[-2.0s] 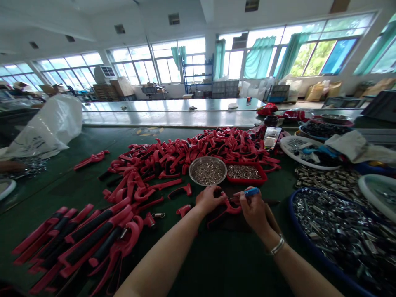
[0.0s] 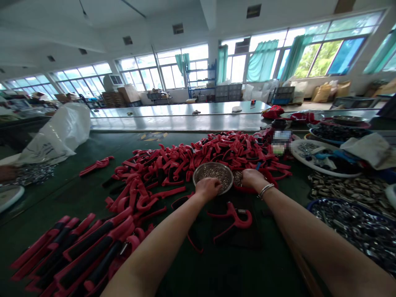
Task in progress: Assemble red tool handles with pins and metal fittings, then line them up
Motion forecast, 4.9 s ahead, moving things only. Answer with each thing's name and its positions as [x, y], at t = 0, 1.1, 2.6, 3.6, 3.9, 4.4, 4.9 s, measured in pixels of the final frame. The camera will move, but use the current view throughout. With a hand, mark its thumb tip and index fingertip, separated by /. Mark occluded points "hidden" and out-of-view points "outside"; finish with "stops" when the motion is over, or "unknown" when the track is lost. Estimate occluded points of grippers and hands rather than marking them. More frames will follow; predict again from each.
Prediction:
left hand: [222, 186]/[221, 185] [213, 187]/[212, 186] [229, 206]/[229, 206] [229, 206]/[229, 206] [237, 202]/[234, 208] [234, 198]/[233, 210] [216, 184]/[216, 183]
right hand: [239, 178]/[239, 177] [213, 182]/[216, 179] [252, 209]/[250, 211] [254, 212]/[248, 214] [244, 206]/[241, 206] [234, 204]/[232, 203] [238, 214]/[235, 214]

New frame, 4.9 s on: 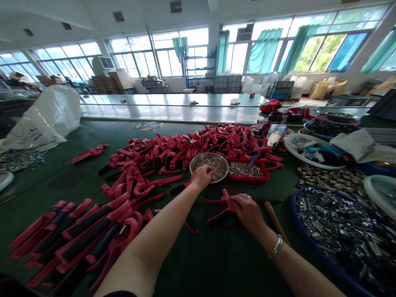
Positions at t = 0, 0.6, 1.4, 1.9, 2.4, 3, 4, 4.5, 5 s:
red two-handled gripper assembly: [226, 204] [224, 203] [230, 204] [231, 206] [233, 206] [233, 207] [236, 208] [229, 205] [228, 203]
left hand: [212, 173]/[212, 171] [209, 174]/[211, 173] [230, 193]/[228, 194] [229, 198]/[229, 200] [229, 196]/[229, 200] [232, 197]/[231, 196] [237, 189]/[235, 195] [223, 193]/[218, 194] [223, 194]/[219, 195]
right hand: [232, 200]/[229, 200] [236, 206]/[227, 201] [238, 217]/[229, 201] [240, 216]/[232, 202] [241, 216]/[233, 203] [241, 217]/[232, 204] [237, 193]/[235, 191] [235, 196]/[232, 199] [231, 196]/[232, 200]

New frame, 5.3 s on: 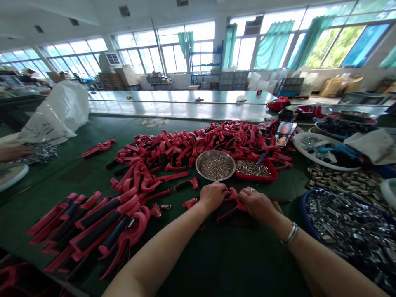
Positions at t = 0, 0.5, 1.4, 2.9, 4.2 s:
left hand: [230, 192]/[226, 193] [230, 192]/[226, 193] [229, 185]/[224, 185] [242, 218]/[243, 201] [235, 218]/[232, 195]
right hand: [244, 198]/[240, 200] [240, 194]/[238, 199] [248, 203]/[233, 198] [308, 249]/[289, 222] [301, 251]/[294, 224]

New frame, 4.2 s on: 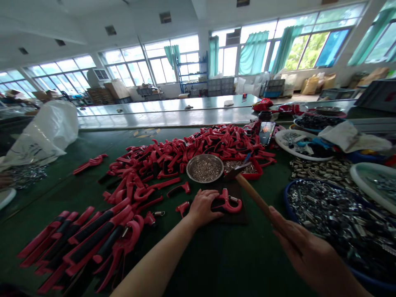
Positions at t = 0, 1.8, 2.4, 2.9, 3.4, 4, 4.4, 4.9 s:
red two-handled gripper assembly: [228, 204] [157, 232] stops
wooden-handled hammer: [254, 196] [275, 217] [269, 213] [263, 208] stops
red T-headed handle: [183, 209] [183, 209] [183, 209] [183, 209] [192, 211] [226, 209] stops
red and black hooked handle: [165, 184] [165, 184] [169, 184] [176, 171] [183, 181] [204, 206] [187, 209] [187, 209]
metal coil spring: [160, 214] [160, 214] [160, 214] [160, 214] [160, 214] [160, 214] [159, 208] [159, 201]
left hand: [223, 217]/[220, 196] [166, 238]/[151, 226] [167, 192]/[166, 187] [173, 176]/[173, 169] [188, 180]/[187, 165] [211, 215]/[201, 198] [157, 212]/[158, 211] [155, 210]/[155, 207]
right hand: [277, 236]/[267, 213] [283, 234]/[279, 220] unknown

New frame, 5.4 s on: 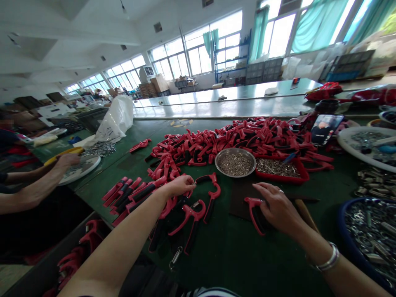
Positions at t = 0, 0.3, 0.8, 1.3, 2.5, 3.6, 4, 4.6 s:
red two-handled gripper assembly: [192, 214] [192, 214] [192, 214] [209, 219] [199, 208] stops
red T-headed handle: [253, 205] [244, 207] [244, 207] [244, 207] [254, 209] [257, 199] [257, 200] [249, 212]
red and black hooked handle: [213, 197] [203, 191] [252, 211] [266, 221] [253, 222] [253, 231] [255, 236] [250, 199]
metal coil spring: [194, 183] [205, 175] [252, 189] [275, 201] [269, 200] [261, 209] [259, 214] [252, 200]
left hand: [195, 187]/[194, 186] [208, 176]/[204, 176] [227, 184]/[222, 183] [222, 198]/[208, 201] [251, 187]/[255, 190] [254, 196]/[254, 209] [258, 203]/[259, 213] [263, 229]/[244, 190]
right hand: [260, 202]/[250, 187] [206, 197]/[207, 181] [245, 189]/[245, 191] [266, 202]/[267, 206] [258, 202]/[263, 209] [252, 211]/[250, 216] [249, 214]/[245, 217] [265, 205]/[256, 194]

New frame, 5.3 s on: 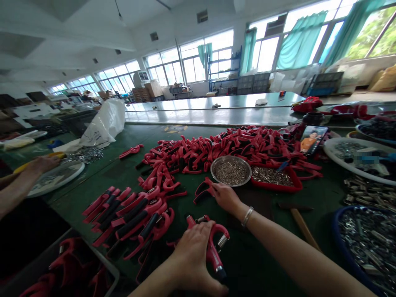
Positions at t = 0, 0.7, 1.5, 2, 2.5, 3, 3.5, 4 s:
red T-headed handle: [215, 260] [255, 218] [254, 217] [255, 216] [255, 216] [253, 217] stops
red and black hooked handle: [218, 231] [261, 204] [260, 203] [263, 203] [262, 203] [258, 203] stops
metal coil spring: [222, 241] [262, 211] [262, 210] [264, 210] [264, 210] [262, 210] [261, 212] [260, 213]
left hand: [223, 295]/[213, 222] [260, 239]/[259, 198] [260, 239]/[258, 196] [274, 188]/[270, 185] [262, 202]/[260, 200] [254, 204]/[250, 206] [254, 209]/[251, 207] [259, 243]/[253, 206]
right hand: [214, 190]/[210, 186] [291, 180]/[290, 176] [280, 178]/[275, 177] [273, 185]/[270, 182] [270, 203]/[268, 199] [270, 207]/[262, 203] [271, 208]/[262, 205] [273, 215]/[261, 208]

